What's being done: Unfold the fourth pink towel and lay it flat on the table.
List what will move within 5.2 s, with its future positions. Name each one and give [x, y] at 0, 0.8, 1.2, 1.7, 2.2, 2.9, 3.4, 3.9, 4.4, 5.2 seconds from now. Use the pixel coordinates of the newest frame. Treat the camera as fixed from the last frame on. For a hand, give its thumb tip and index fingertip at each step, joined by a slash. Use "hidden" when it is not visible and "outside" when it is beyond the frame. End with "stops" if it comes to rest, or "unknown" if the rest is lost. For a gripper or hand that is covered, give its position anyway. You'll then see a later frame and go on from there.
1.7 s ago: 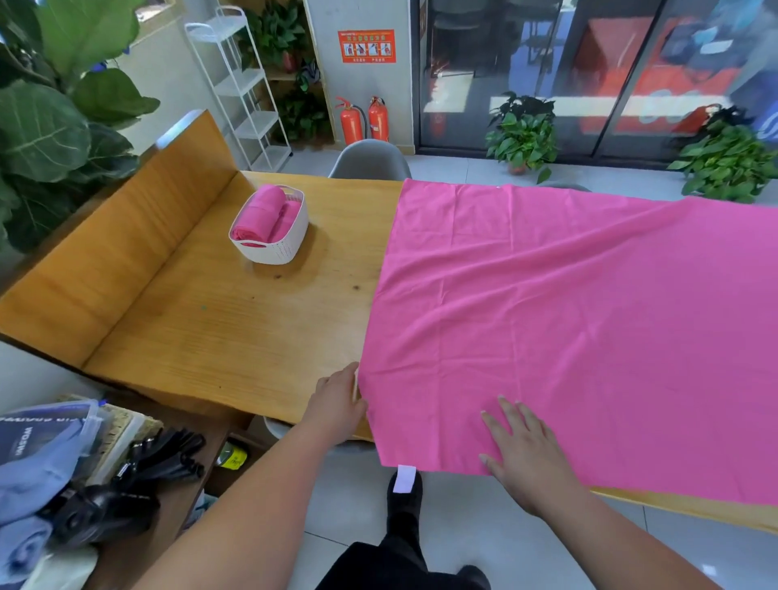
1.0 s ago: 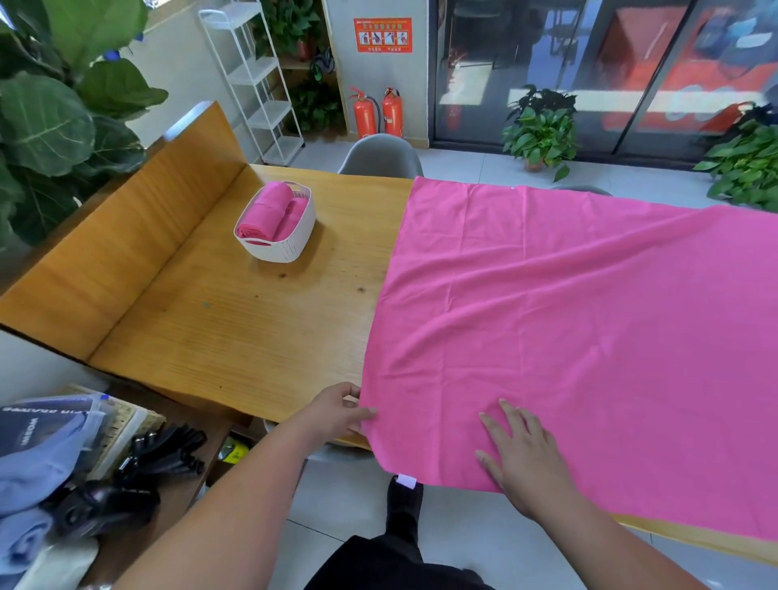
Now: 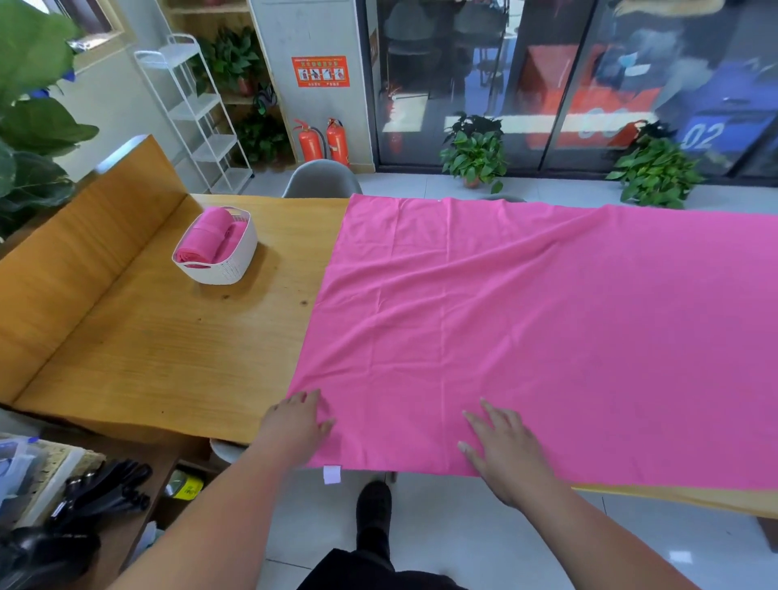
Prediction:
large pink towel: [547, 328] [579, 334] [562, 321] [594, 304] [663, 329] [763, 365] [738, 361] [687, 354] [633, 346] [529, 306]
left hand: [331, 415]/[315, 388] [474, 428]/[472, 386] [589, 428]/[587, 388] [703, 413]/[697, 379] outside outside outside/[772, 469] [655, 503]/[619, 453] [525, 492]/[496, 449] [382, 389]/[362, 364]
right hand: [457, 439]/[469, 407] [591, 475]/[588, 442] [690, 477]/[707, 446] outside outside outside outside outside [631, 481]/[618, 432] [443, 354]/[447, 327]

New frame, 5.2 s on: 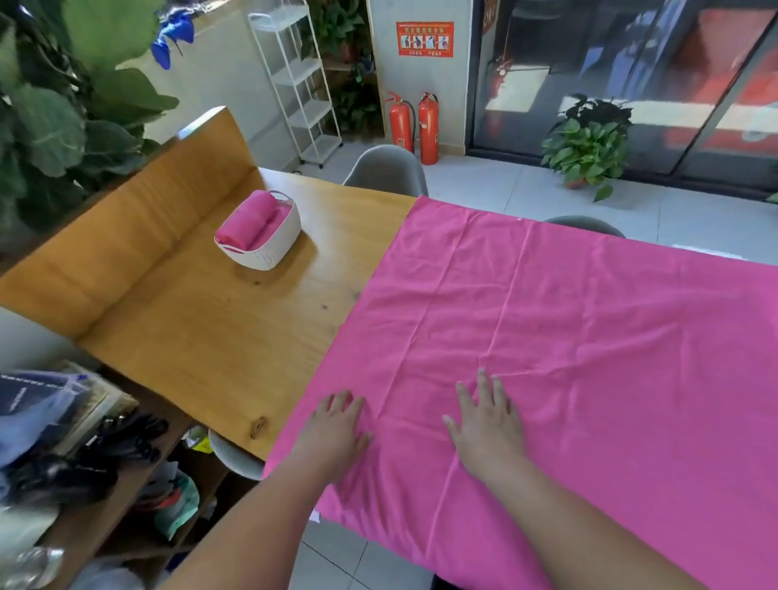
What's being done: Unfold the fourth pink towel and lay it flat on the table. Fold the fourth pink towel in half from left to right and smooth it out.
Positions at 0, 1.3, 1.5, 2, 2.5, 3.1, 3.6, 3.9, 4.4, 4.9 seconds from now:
large pink towel: [571, 383] [509, 374] [503, 386] [516, 419] [491, 414] [463, 358] [466, 362] [448, 353] [462, 364] [446, 362]
left hand: [370, 429]/[360, 393] [350, 340]/[359, 309] [329, 386]/[348, 350] [293, 414]/[305, 368] [301, 371]/[312, 331] [330, 319]/[348, 291] [331, 316]/[349, 291] [347, 300]/[353, 271] [363, 281]/[378, 269] [334, 262]/[346, 250]
right hand: [447, 411]/[463, 377] [353, 411]/[383, 381] [345, 428]/[372, 389] [332, 486]/[356, 431] [319, 435]/[350, 395] [278, 394]/[320, 370] [310, 401]/[325, 375] [309, 387]/[321, 359] [313, 382]/[321, 358] [279, 357]/[290, 355]

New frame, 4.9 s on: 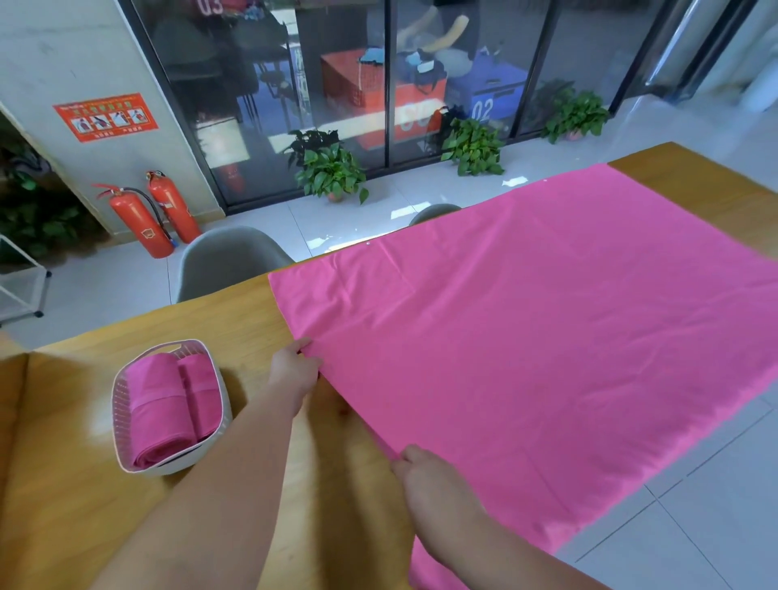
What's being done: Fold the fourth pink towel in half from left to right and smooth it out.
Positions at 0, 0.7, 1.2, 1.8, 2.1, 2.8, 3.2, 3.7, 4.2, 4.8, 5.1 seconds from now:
large pink towel: [535, 341] [693, 319] outside [759, 271] [761, 252] [747, 224] [689, 228] [682, 252] [713, 256] [757, 259] [749, 263]
left hand: [317, 363]/[309, 344] [477, 247]/[436, 232] [633, 185]/[599, 199] [730, 142]/[666, 150] [755, 134]/[696, 134] [743, 143]/[694, 144] [718, 218]/[686, 210] [731, 284]/[727, 282] outside outside outside
right hand: [402, 483]/[398, 474] [584, 372]/[579, 327] outside/[746, 280] outside outside outside outside/[753, 242] outside outside outside outside

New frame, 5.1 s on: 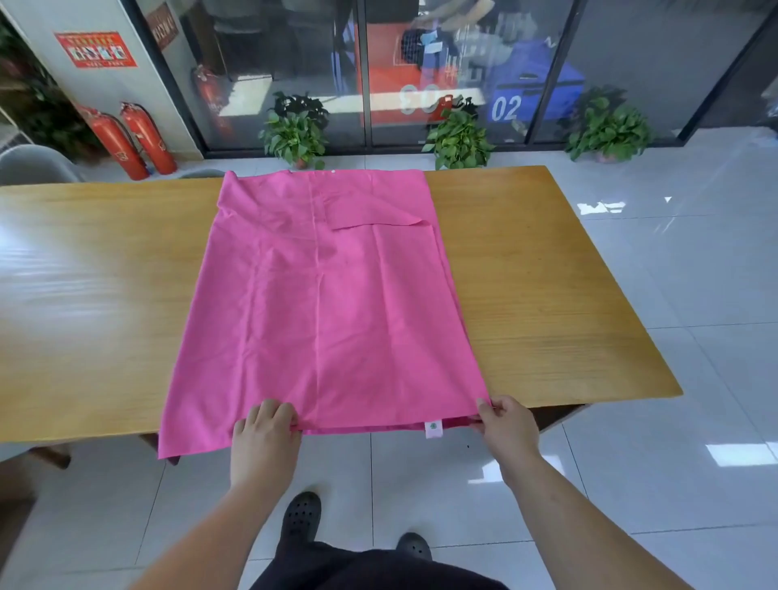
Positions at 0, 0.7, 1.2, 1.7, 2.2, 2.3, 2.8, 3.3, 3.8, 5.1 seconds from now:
large pink towel: [331, 298] [329, 300] [329, 298] [328, 300] [328, 298] [329, 297] [333, 301] [331, 299] [320, 299] [296, 307]
left hand: [292, 441]/[289, 433] [298, 431]/[298, 442] [299, 424]/[285, 435] [291, 428]/[274, 414] [283, 428]/[267, 409] [280, 426]/[266, 406] [289, 432]/[284, 416] [280, 440]/[275, 418] [179, 448]/[167, 430] [133, 405]/[118, 402]
right hand: [478, 398]/[476, 405] [478, 420]/[481, 418] [480, 415]/[485, 410] [486, 400]/[463, 387] [476, 375]/[458, 357] [483, 357]/[461, 333] [481, 418]/[468, 403] [374, 413]/[366, 402] [323, 419]/[320, 404] [333, 422]/[325, 404]

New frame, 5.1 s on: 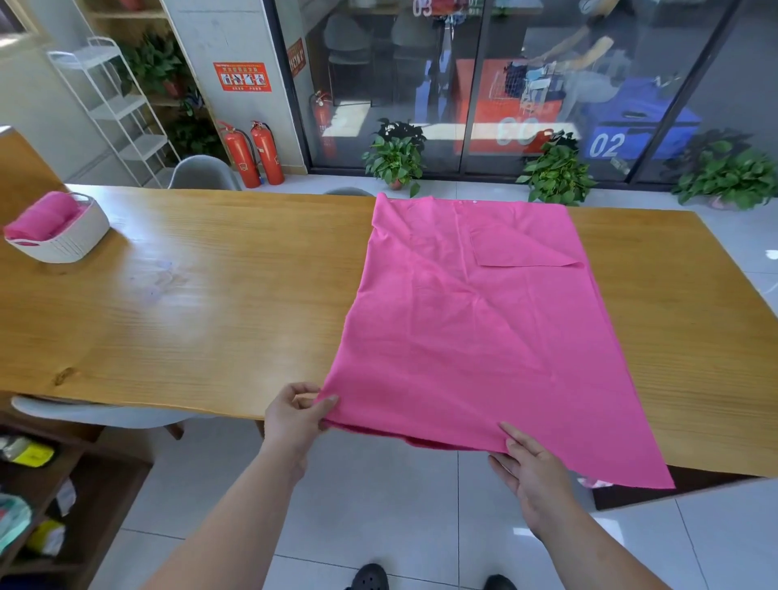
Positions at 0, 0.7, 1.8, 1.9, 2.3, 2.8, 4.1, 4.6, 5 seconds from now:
large pink towel: [484, 331] [481, 332] [480, 331] [476, 328] [473, 333] [474, 337] [461, 341] [442, 349] [444, 350]
left hand: [335, 401]/[320, 395] [324, 429]/[309, 426] [325, 405]/[334, 386] [320, 383]/[326, 360] [310, 441]/[326, 423] [307, 443]/[322, 419] [305, 414]/[320, 379] [267, 468]/[284, 434] [264, 462]/[273, 442]
right hand: [509, 450]/[500, 430] [507, 459]/[498, 439] [503, 462]/[500, 435] [499, 460]/[500, 429] [496, 463]/[490, 434] [504, 475]/[502, 431] [510, 472]/[519, 436] [494, 507]/[498, 471] [522, 511]/[517, 489]

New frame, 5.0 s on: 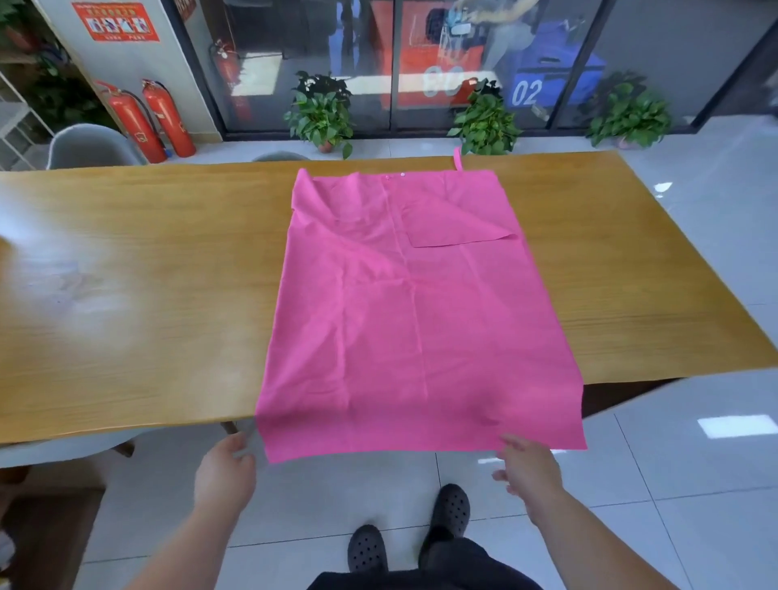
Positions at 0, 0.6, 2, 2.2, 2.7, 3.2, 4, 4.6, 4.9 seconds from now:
large pink towel: [413, 314] [425, 307] [419, 312] [418, 309] [424, 298] [434, 285] [434, 282] [450, 266] [456, 261]
left hand: [244, 463]/[250, 440] [345, 379]/[329, 347] [390, 317]/[387, 291] [396, 304]/[388, 283] [405, 276]/[395, 257] [400, 239]/[395, 224] [416, 224]/[405, 226] [420, 201]/[411, 208] [414, 196]/[408, 200]
right hand: [507, 450]/[499, 432] [504, 364]/[502, 356] [487, 328]/[474, 312] [488, 311]/[479, 304] [521, 245]/[519, 244] [516, 233]/[513, 224] [511, 223]/[516, 228] [528, 198]/[532, 199] [536, 183]/[543, 180]

